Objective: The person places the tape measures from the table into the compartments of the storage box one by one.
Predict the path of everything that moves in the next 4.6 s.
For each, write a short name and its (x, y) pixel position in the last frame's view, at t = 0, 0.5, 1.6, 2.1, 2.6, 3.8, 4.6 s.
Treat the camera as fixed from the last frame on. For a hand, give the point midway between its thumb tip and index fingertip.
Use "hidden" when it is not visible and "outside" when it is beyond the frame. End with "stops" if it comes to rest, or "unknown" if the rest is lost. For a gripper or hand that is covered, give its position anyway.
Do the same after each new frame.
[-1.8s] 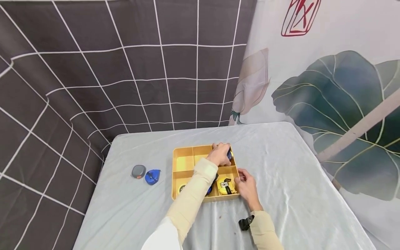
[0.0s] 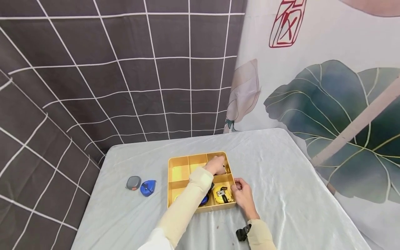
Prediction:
blue teardrop-shaped tape measure: (148, 187) (148, 187) (148, 187) (149, 185) (148, 184) (169, 167) (195, 160)
left hand: (226, 166) (212, 163) (157, 184) (155, 187) (154, 184) (175, 167) (200, 162)

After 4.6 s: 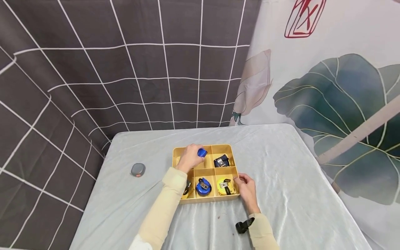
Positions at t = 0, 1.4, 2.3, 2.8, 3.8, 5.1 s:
blue teardrop-shaped tape measure: (201, 153) (207, 160) (206, 165) (204, 166) stops
left hand: (206, 154) (208, 163) (207, 164) (208, 165) (142, 170) (145, 167)

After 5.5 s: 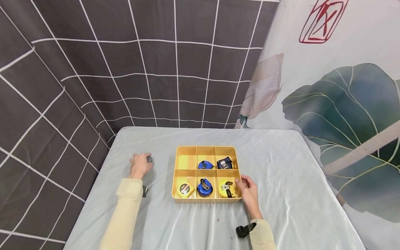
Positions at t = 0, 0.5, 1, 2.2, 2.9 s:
gray tape measure: (148, 160) (165, 156) (181, 155) (189, 159) hidden
left hand: (151, 160) (169, 155) (187, 157) (192, 164) unknown

